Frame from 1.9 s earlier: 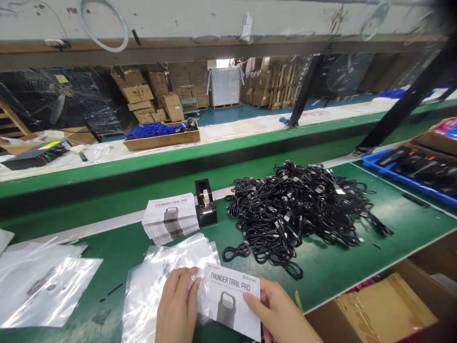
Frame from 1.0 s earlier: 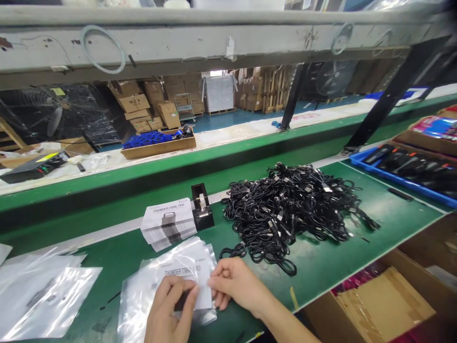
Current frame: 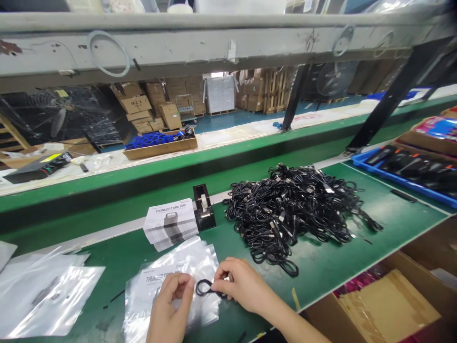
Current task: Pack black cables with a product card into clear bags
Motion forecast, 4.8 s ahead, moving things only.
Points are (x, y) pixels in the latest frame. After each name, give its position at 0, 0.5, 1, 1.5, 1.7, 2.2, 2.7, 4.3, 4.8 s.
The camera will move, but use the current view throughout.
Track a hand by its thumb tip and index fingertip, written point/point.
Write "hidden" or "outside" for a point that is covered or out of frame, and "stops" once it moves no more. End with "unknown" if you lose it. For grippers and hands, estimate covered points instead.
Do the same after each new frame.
Thunder Trail Pro card: (164, 290) (167, 289) (141, 301) outside (175, 299) (181, 292) (181, 290) hidden hidden
clear plastic bag: (166, 291) (165, 292) (141, 298) (160, 324) (173, 291) (179, 286) (181, 288) hidden hidden
coiled black cable: (212, 288) (196, 282) (189, 308) outside (174, 305) (185, 299) (186, 297) hidden hidden
left hand: (196, 282)/(195, 284) (195, 290)/(196, 292) (130, 282)/(133, 270) (154, 297)/(164, 289) (160, 282)/(169, 276) (134, 267)/(155, 252) (172, 274)/(177, 268) unknown
right hand: (213, 283)/(214, 286) (198, 281)/(201, 275) (139, 302)/(159, 285) (183, 303)/(174, 278) (192, 292)/(189, 251) (205, 260)/(187, 269) (211, 210)/(208, 214) (181, 246)/(173, 245) (179, 218)/(179, 217)

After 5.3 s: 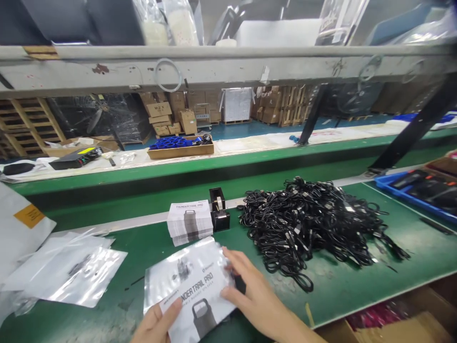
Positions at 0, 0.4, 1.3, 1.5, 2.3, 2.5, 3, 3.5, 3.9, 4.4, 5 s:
Thunder Trail Pro card: (199, 300) (250, 255) (254, 272) (253, 292) (215, 278) (192, 276) (192, 275) (194, 278) (199, 281) (167, 278) (199, 274)
clear plastic bag: (179, 276) (179, 276) (205, 276) (204, 276) (211, 273) (211, 271) (209, 269) (209, 270) (214, 273) (168, 282) (200, 274)
coiled black cable: hidden hidden hidden hidden hidden hidden (296, 233) (235, 274) (199, 269) (173, 277) (177, 275)
left hand: (190, 290)/(197, 286) (218, 283)/(213, 258) (223, 276)/(222, 292) (222, 279)/(223, 282) (228, 283)/(228, 287) (225, 282)/(222, 283) (223, 277)/(222, 283) (221, 276)/(218, 281) (213, 263)/(209, 266) (171, 244)/(178, 238) (216, 281)/(213, 279)
right hand: (221, 297)/(216, 283) (265, 257)/(259, 258) (270, 273)/(265, 277) (267, 292)/(264, 298) (236, 281)/(237, 284) (225, 280)/(221, 285) (292, 234)/(292, 221) (241, 266)/(242, 265) (219, 263)/(216, 286) (175, 263)/(176, 264) (220, 263)/(214, 250)

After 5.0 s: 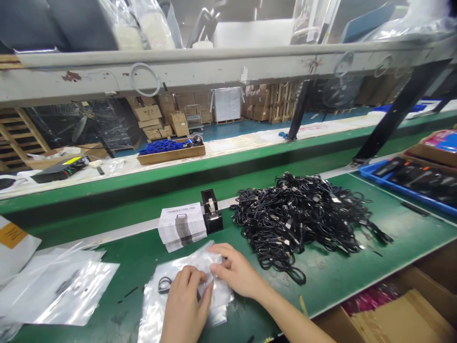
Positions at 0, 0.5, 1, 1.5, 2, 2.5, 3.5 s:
Thunder Trail Pro card: (191, 281) (192, 291) (151, 284) (179, 289) (186, 288) (198, 285) (198, 276)
clear plastic bag: (186, 283) (184, 291) (147, 274) (177, 281) (181, 282) (195, 281) (198, 276)
coiled black cable: (169, 285) (158, 288) (170, 292) (184, 297) (186, 292) (200, 287) (196, 289)
left hand: (209, 285)/(206, 284) (207, 283)/(205, 287) (132, 274)/(128, 279) (179, 278)/(167, 266) (173, 273)/(174, 268) (154, 264)/(169, 248) (190, 263)/(192, 265)
right hand: (212, 267)/(206, 254) (223, 277)/(221, 242) (212, 282)/(201, 280) (190, 261)/(185, 262) (191, 259)/(188, 258) (224, 258)/(207, 264) (214, 222)/(215, 230)

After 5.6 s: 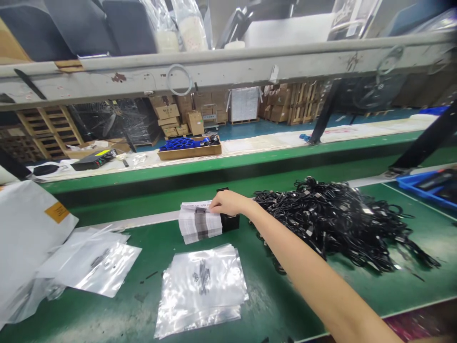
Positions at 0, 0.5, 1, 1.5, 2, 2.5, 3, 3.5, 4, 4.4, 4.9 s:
Thunder Trail Pro card: (198, 208) (228, 290) (276, 278) (267, 271) (270, 275) (265, 277) (268, 277) (265, 291) (260, 292) (219, 268) (208, 271)
clear plastic bag: (204, 283) (204, 283) (211, 272) (214, 271) (210, 275) (211, 276) (216, 274) (218, 272) (215, 273) (224, 269) (220, 267)
right hand: (212, 209)/(214, 216) (248, 275)/(242, 268) (291, 280)/(293, 286) (281, 276)/(282, 283) (285, 279)/(284, 284) (281, 286)/(279, 290) (284, 285)/(281, 289) (278, 292)/(280, 303) (276, 295)/(272, 310) (228, 276)/(232, 282) (319, 288)/(322, 293)

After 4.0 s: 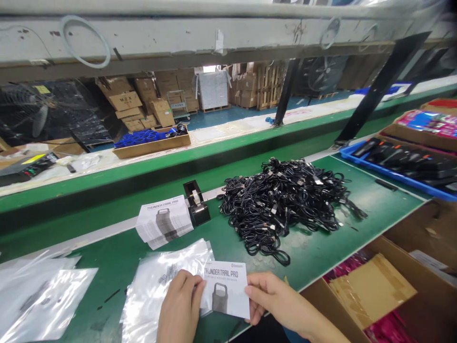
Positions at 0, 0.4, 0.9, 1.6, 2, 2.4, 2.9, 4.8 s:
Thunder Trail Pro card: (223, 289) (180, 275) (169, 281) (168, 278) (171, 279) (170, 288) (92, 307) hidden
clear plastic bag: (166, 289) (172, 283) (173, 279) (172, 280) (173, 283) (164, 295) hidden hidden
coiled black cable: (278, 255) (278, 255) (274, 261) (224, 273) (217, 276) (184, 285) (75, 338) hidden
left hand: (201, 281)/(204, 287) (195, 283)/(197, 288) (202, 279)/(202, 286) (203, 280)/(202, 284) (202, 280)/(201, 286) (186, 270)/(185, 275) (84, 284)/(108, 253) unknown
right hand: (240, 286)/(239, 299) (194, 278)/(200, 283) (281, 263)/(284, 267) (237, 269)/(236, 274) (230, 269)/(229, 274) (187, 267)/(193, 285) (69, 316)/(95, 296) (191, 201)/(195, 210)

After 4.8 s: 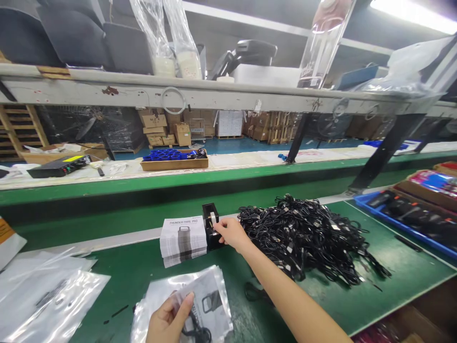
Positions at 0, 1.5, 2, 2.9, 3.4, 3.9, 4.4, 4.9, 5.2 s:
Thunder Trail Pro card: (183, 227) (183, 227) (181, 229) (247, 277) (240, 293) (242, 318) (242, 316) (237, 332) (205, 309)
right hand: (214, 223)/(216, 232) (197, 262)/(194, 241) (194, 240)/(189, 229) (264, 282)/(261, 280) (259, 299)/(256, 300) (260, 325)/(255, 322) (260, 331)/(254, 316) (262, 336)/outside (229, 316)/(232, 318)

